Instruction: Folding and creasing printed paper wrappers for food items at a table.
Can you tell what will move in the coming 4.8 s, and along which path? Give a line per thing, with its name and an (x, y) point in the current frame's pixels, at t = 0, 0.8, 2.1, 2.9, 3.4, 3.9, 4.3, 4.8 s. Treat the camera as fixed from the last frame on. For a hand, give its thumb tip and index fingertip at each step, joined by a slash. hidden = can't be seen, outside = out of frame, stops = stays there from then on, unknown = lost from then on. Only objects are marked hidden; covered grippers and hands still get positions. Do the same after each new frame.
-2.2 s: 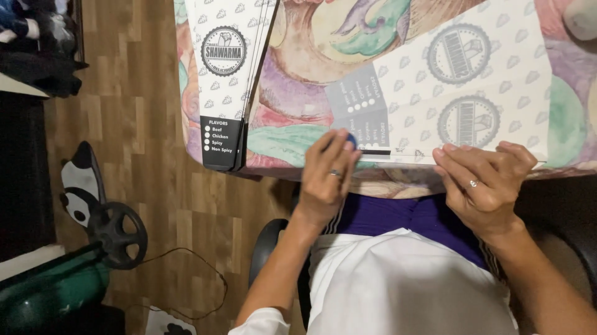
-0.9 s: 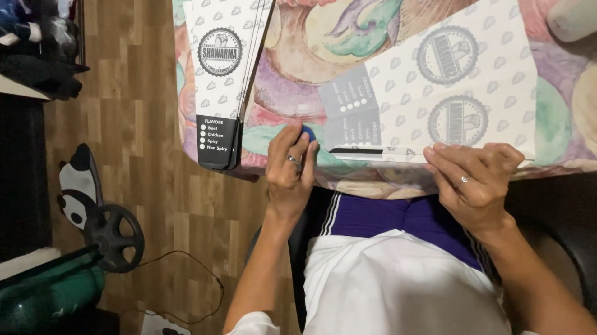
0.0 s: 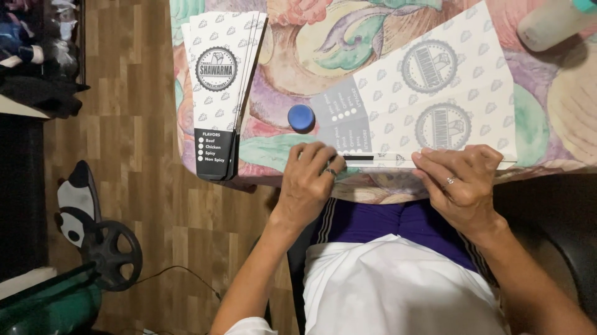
printed shawarma paper wrapper: (422, 100) (421, 100) (416, 92) (416, 98) (416, 113) (416, 120) stops
left hand: (334, 154)/(337, 159) (335, 140)/(344, 143) (392, 168)/(372, 134) (394, 167)/(372, 133) (391, 167)/(371, 135) (374, 158)/(362, 143) (308, 121)/(303, 109) (340, 129)/(344, 124)
right hand: (416, 162)/(415, 159) (412, 150)/(418, 153) (397, 140)/(400, 141) (403, 50)/(405, 37) (396, 120)/(398, 110) (389, 139)/(390, 137) (394, 135)/(392, 137) (387, 141)/(393, 142)

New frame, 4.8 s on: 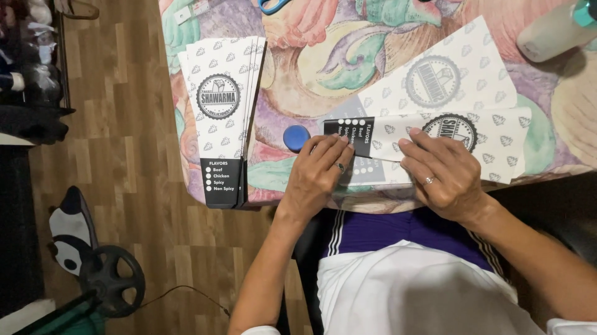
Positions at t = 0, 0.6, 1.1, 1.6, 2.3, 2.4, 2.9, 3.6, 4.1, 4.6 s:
left hand: (351, 152)/(354, 147) (349, 151)/(353, 149) (350, 153)/(355, 149) (361, 152)/(360, 155) (367, 149)/(378, 154) (369, 149)/(378, 156) (377, 157)/(394, 158) (406, 185)/(412, 159) (386, 172)/(423, 159) (387, 177)/(421, 160)
right hand: (400, 163)/(405, 162) (463, 177)/(454, 170) (477, 179)/(474, 174) (475, 176)/(475, 174) (465, 178)/(454, 171) (458, 171)/(461, 173) (463, 174)/(435, 165) (434, 192)/(434, 167) (459, 184)/(459, 173) (488, 172)/(484, 174)

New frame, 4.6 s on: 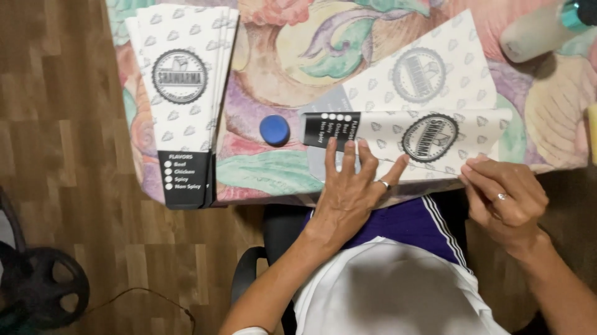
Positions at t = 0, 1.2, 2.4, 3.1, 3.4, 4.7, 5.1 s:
round blue plastic cap: (274, 129) hidden hidden (505, 90) (524, 117) hidden hidden
printed shawarma paper wrapper: (413, 136) (396, 138) (413, 130) (419, 133) (417, 129) (414, 143) (393, 110)
left hand: (368, 173)/(405, 156) (364, 176)/(400, 158) (370, 181)/(403, 163) (361, 175)/(407, 157) (357, 173)/(408, 156) (363, 158)/(368, 162) (334, 135)/(333, 128)
right hand: (466, 170)/(464, 172) (377, 139)/(366, 121) (339, 132)/(332, 120) (498, 97)/(492, 83) (506, 134)/(515, 116) unknown

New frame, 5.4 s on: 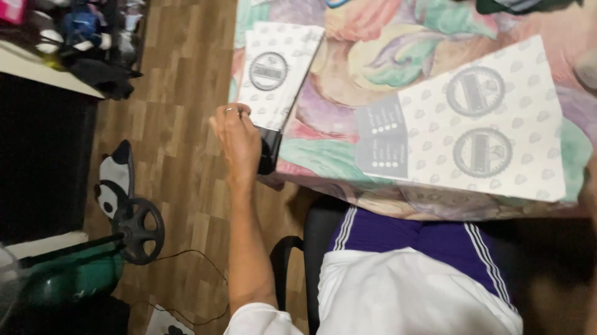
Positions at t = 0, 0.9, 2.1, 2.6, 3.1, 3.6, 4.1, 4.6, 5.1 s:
left hand: (250, 113)/(248, 114) (377, 159)/(365, 141) (403, 171)/(405, 165) (403, 171)/(406, 164) (399, 163)/(404, 166) (403, 164)/(402, 167) (405, 161)/(401, 164) (401, 168)/(400, 165) (400, 170)/(401, 165)

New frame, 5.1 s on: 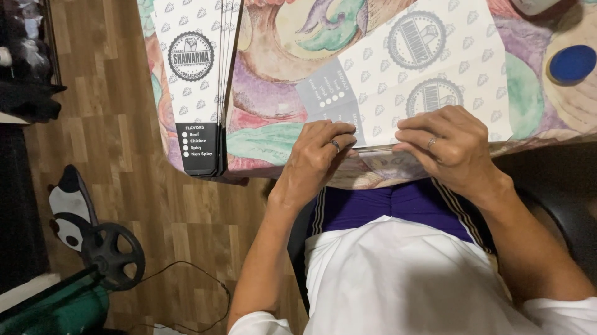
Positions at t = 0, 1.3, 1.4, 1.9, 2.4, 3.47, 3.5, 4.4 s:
left hand: (354, 145)/(353, 140) (355, 139)/(354, 138) (355, 139)/(355, 138) (332, 142)/(333, 139) (325, 147)/(323, 141) (322, 141)/(325, 135) (322, 139)/(325, 135) (323, 128)/(319, 135)
right hand: (390, 142)/(400, 136) (373, 141)/(372, 138) (371, 142)/(370, 140) (374, 141)/(371, 140) (375, 142)/(373, 140) (384, 144)/(376, 145) (382, 141)/(377, 144) (374, 125)/(381, 136)

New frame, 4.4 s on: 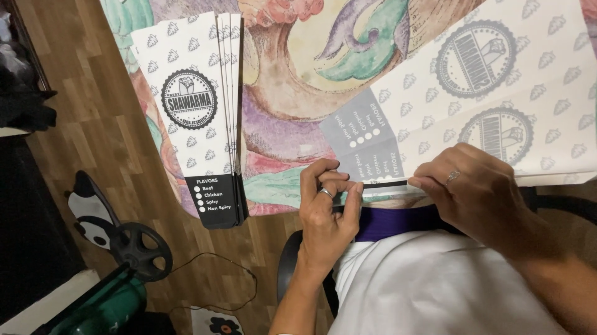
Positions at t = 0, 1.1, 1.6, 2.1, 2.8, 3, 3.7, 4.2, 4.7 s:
round blue plastic cap: outside outside outside outside outside outside outside (492, 186) (479, 183)
left hand: (356, 183)/(351, 189) (377, 212)/(405, 191) (373, 204)/(429, 187) (376, 202)/(450, 186) (379, 202)/(461, 184) (372, 201)/(460, 183) (371, 206)/(459, 183) (385, 202)/(457, 181) (385, 202)/(459, 182)
right hand: (417, 176)/(423, 182) (454, 177)/(461, 183) (447, 168)/(458, 177) (494, 172)/(501, 174) (513, 165)/(525, 173) (518, 165)/(531, 171) outside (494, 200)/(503, 184) (480, 199)/(489, 186)

